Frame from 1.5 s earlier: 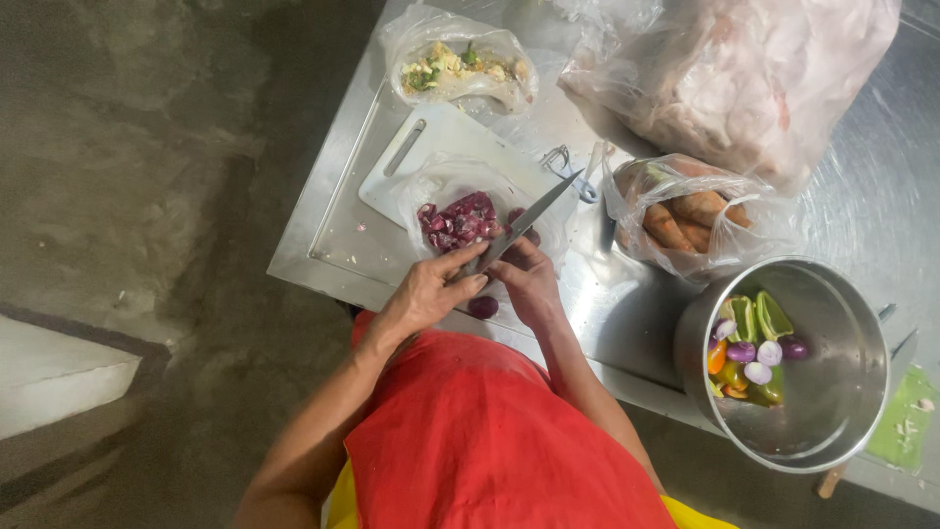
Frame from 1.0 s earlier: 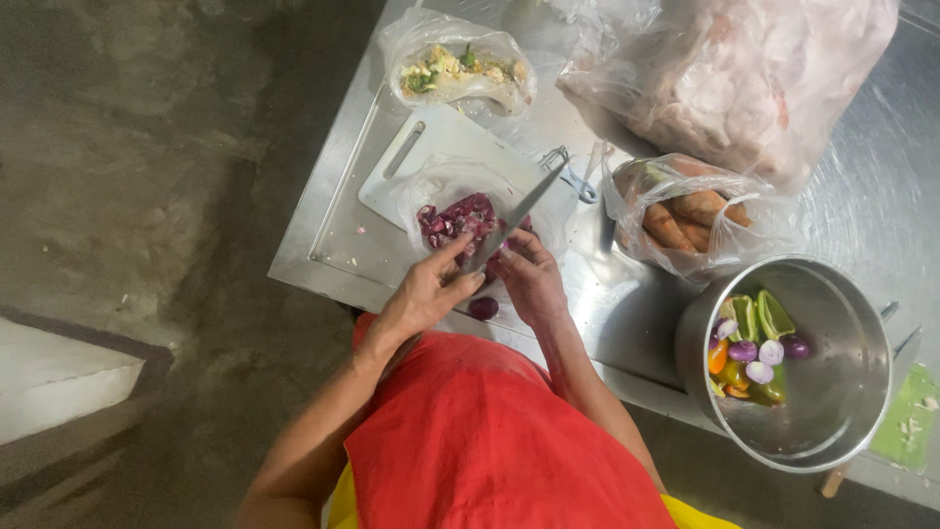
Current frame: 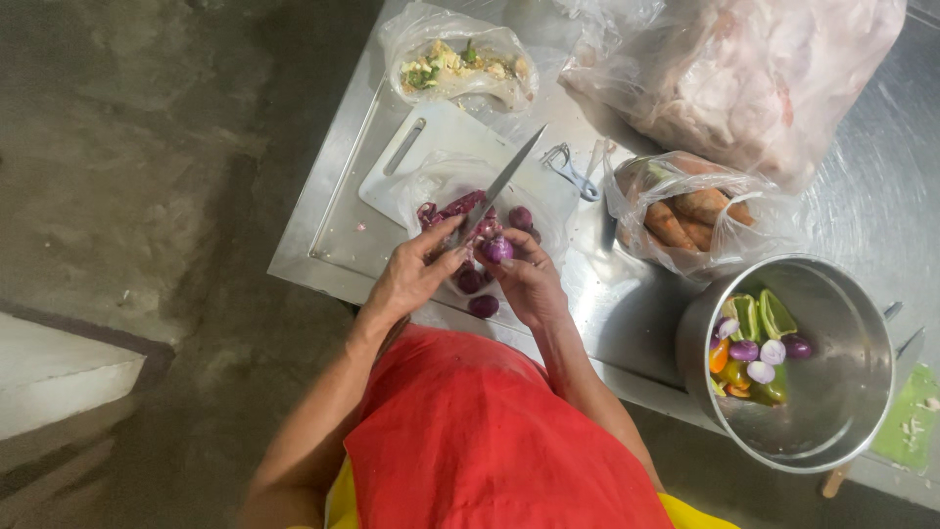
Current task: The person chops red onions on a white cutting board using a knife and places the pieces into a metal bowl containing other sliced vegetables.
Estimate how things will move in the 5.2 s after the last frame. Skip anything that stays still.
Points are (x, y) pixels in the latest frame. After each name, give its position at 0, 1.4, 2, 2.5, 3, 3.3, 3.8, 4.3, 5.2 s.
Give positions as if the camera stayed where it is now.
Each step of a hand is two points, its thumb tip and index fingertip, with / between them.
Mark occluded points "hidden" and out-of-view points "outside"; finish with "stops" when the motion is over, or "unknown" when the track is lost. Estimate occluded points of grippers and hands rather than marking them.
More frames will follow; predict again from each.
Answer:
kitchen knife: (489, 195) (507, 236) (484, 202) (515, 218) (523, 227) (521, 232) (517, 241) (463, 195) (498, 214)
small red onion: (498, 250) (502, 254) (496, 253) (507, 237) (509, 241) (503, 243) (539, 253) (613, 276) (755, 321)
left hand: (465, 252)/(461, 211) (471, 285)/(470, 239) (455, 258)/(456, 209) (468, 274)/(464, 276) (478, 278)/(472, 278) (476, 281)/(469, 282) (486, 285)/(492, 295) (444, 251)/(445, 226) (476, 267)/(464, 224)
right hand: (505, 262)/(506, 236) (511, 261)/(503, 235) (504, 264)/(500, 236) (529, 235)/(498, 228) (523, 236)/(500, 226) (489, 243)/(488, 235) (542, 253)/(529, 224) (776, 303)/(825, 291) (498, 252)/(495, 224)

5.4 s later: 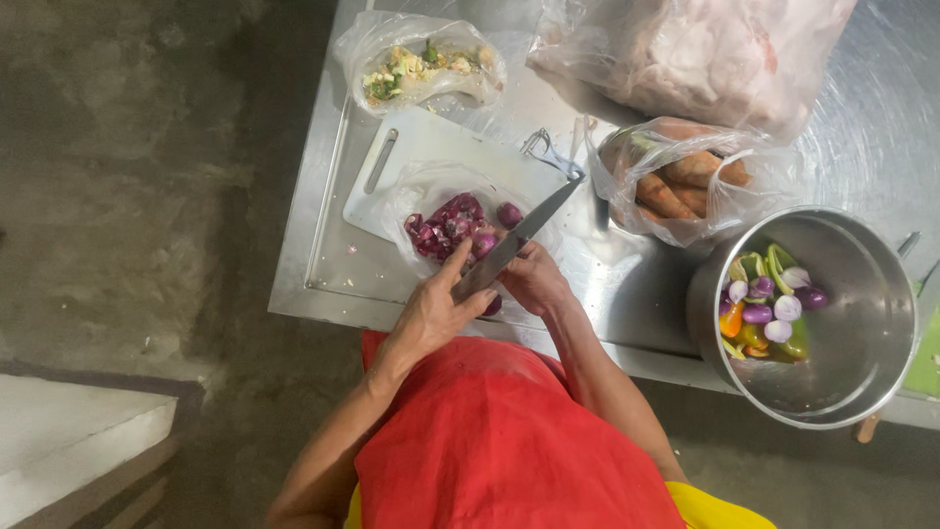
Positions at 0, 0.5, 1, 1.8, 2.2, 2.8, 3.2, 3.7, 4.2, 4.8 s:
kitchen knife: (511, 242) (512, 232) (507, 219) (511, 233) (505, 245) (505, 245) (512, 250) (471, 215) (490, 222) (507, 245)
left hand: (490, 297)/(465, 238) (490, 287)/(471, 247) (488, 274)/(469, 253) (477, 288)/(463, 242) (481, 293)/(472, 246) (479, 293)/(471, 250) (475, 303)/(467, 256) (448, 271)/(445, 243) (463, 277)/(463, 244) (477, 296)/(465, 244)
right hand: (500, 257)/(485, 236) (493, 264)/(487, 244) (484, 270)/(486, 251) (489, 268)/(480, 240) (485, 276)/(477, 260) (487, 272)/(480, 253) (492, 269)/(482, 246) stops

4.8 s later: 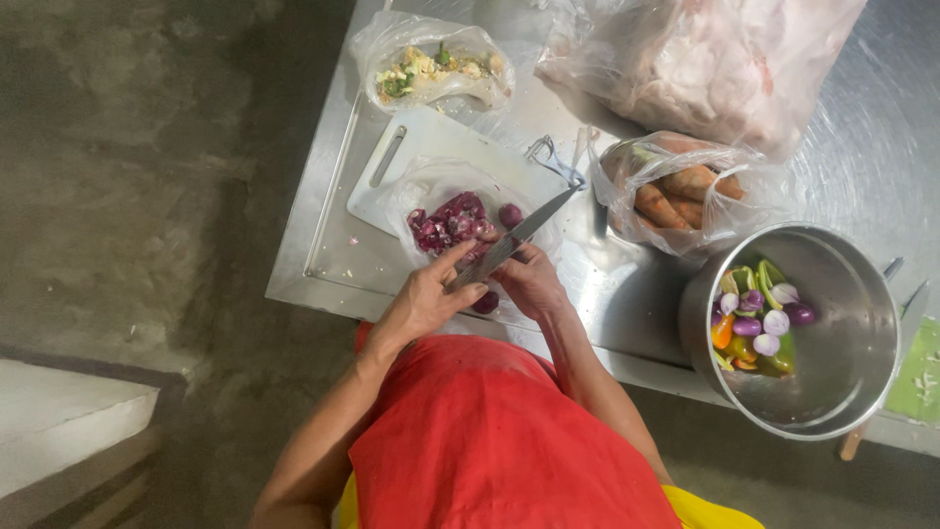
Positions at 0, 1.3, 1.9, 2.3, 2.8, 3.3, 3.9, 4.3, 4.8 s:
kitchen knife: (510, 242) (488, 214) (471, 206) (489, 217) (491, 214) (509, 232) (451, 206) (489, 217) (509, 226)
left hand: (479, 291)/(469, 241) (461, 264)/(465, 254) (449, 255)/(453, 235) (465, 269)/(451, 229) (467, 266)/(461, 237) (485, 283)/(472, 239) (441, 249)/(451, 240) (463, 265)/(472, 243) (477, 272)/(467, 235)
right hand: (498, 262)/(489, 239) (491, 264)/(480, 241) (493, 264)/(484, 237) (501, 256)/(498, 232) (491, 259)/(493, 235) (495, 255)/(496, 230) (512, 239)/(496, 225) (507, 236)/(482, 230) (498, 249)/(476, 244)

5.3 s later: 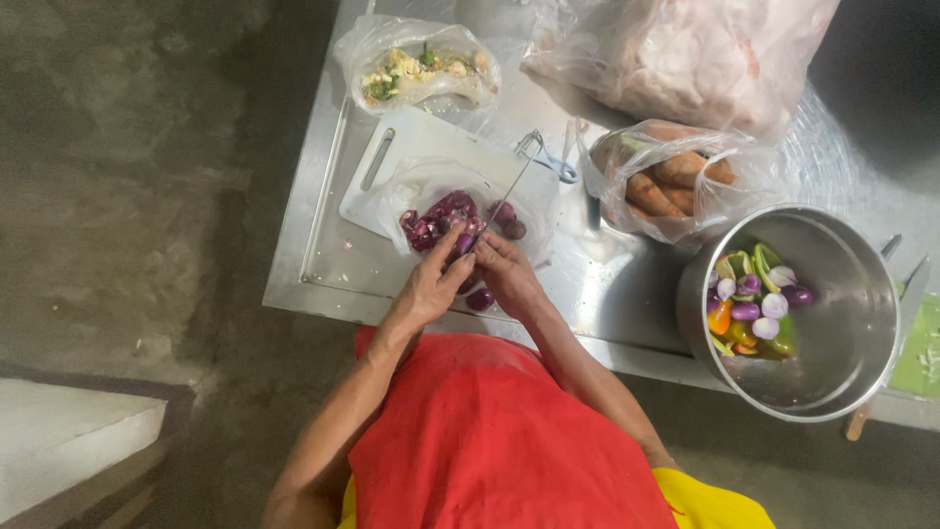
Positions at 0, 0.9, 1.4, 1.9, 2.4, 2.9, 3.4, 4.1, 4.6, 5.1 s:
kitchen knife: (492, 216) (461, 210) (438, 214) (467, 208) (455, 212) (513, 242) (511, 242) (484, 213) (469, 219) (510, 231)
small red onion: (467, 242) (537, 255) (615, 257) (745, 312) stops
small red onion: (501, 212) (501, 212) (501, 212) (504, 215) (500, 211) (488, 249) (485, 250) (475, 260) (485, 251) (492, 247)
left hand: (471, 256)/(463, 219) (455, 260)/(463, 243) (442, 247)/(431, 223) (457, 260)/(440, 214) (444, 259)/(432, 231) (479, 294)/(463, 245) (481, 293)/(465, 244) (459, 252)/(454, 265) (457, 251)/(439, 222) (489, 282)/(474, 237)
right hand: (481, 247)/(466, 238) (555, 241)/(533, 234) (625, 251)/(625, 228) (512, 239)/(504, 223) (494, 230)/(505, 197) (497, 259)/(489, 233) (487, 262)/(483, 239) (482, 274)/(477, 245) (490, 260)/(496, 242) (494, 256)/(498, 233)

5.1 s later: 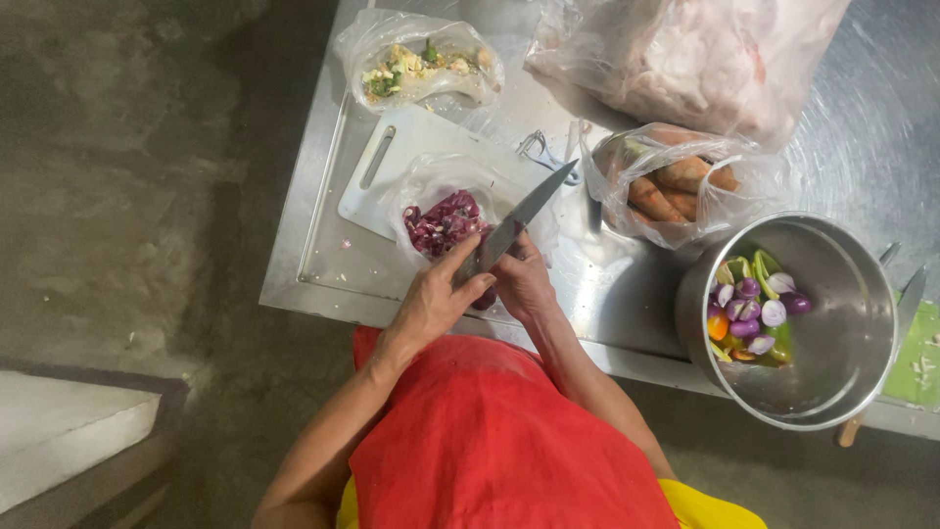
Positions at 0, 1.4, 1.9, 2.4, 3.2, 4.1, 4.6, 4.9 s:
kitchen knife: (510, 228) (478, 198) (509, 224) (457, 203) (494, 228) (467, 213) (497, 235) (470, 215)
small red onion: (492, 244) (479, 243) (491, 250) (479, 248) (485, 256) (480, 252) (486, 259) (461, 274)
left hand: (489, 279)/(473, 234) (461, 249)/(450, 221) (486, 277)/(472, 228) (447, 251)/(436, 226) (467, 274)/(467, 239) (452, 258)/(445, 225) (473, 282)/(462, 246) (459, 253)/(445, 243)
right hand: (494, 253)/(497, 230) (485, 251)/(492, 237) (493, 255)/(492, 230) (487, 261)/(489, 233) (487, 261)/(481, 240) (491, 259)/(484, 237) (489, 257)/(480, 239) (466, 277)/(460, 258)

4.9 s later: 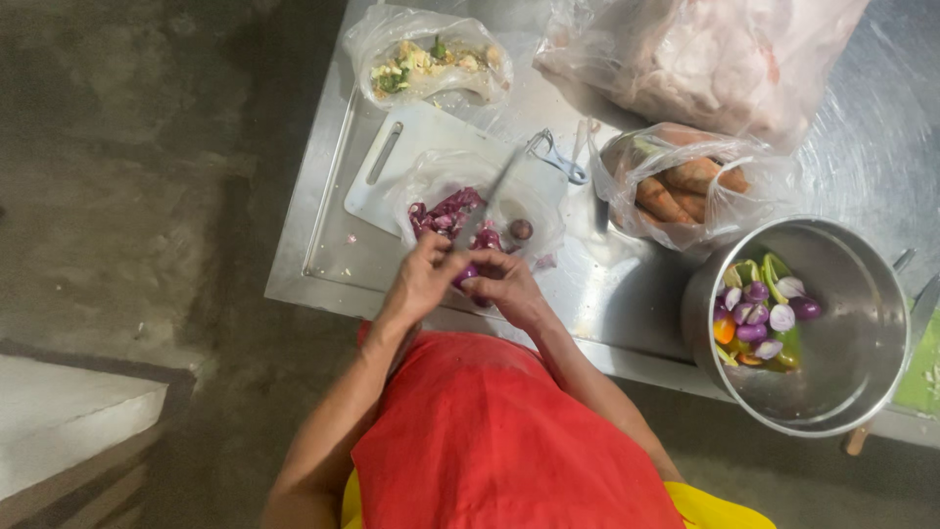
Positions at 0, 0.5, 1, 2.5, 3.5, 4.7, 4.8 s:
kitchen knife: (477, 215) (511, 232) (480, 213) (500, 233) (493, 208) (469, 201) (468, 207)
small red onion: (466, 273) (493, 250) (486, 248) (493, 255) (477, 251) (467, 255) (465, 255)
left hand: (464, 253)/(451, 242) (480, 283)/(473, 236) (467, 258)/(461, 223) (472, 280)/(462, 239) (455, 250)/(462, 219) (440, 243)/(443, 214) (438, 246)/(443, 215)
right hand: (471, 277)/(465, 257) (490, 257)/(491, 237) (495, 256)/(493, 231) (491, 261)/(489, 236) (478, 262)/(488, 242) (474, 264)/(478, 241) (472, 266)/(475, 241)

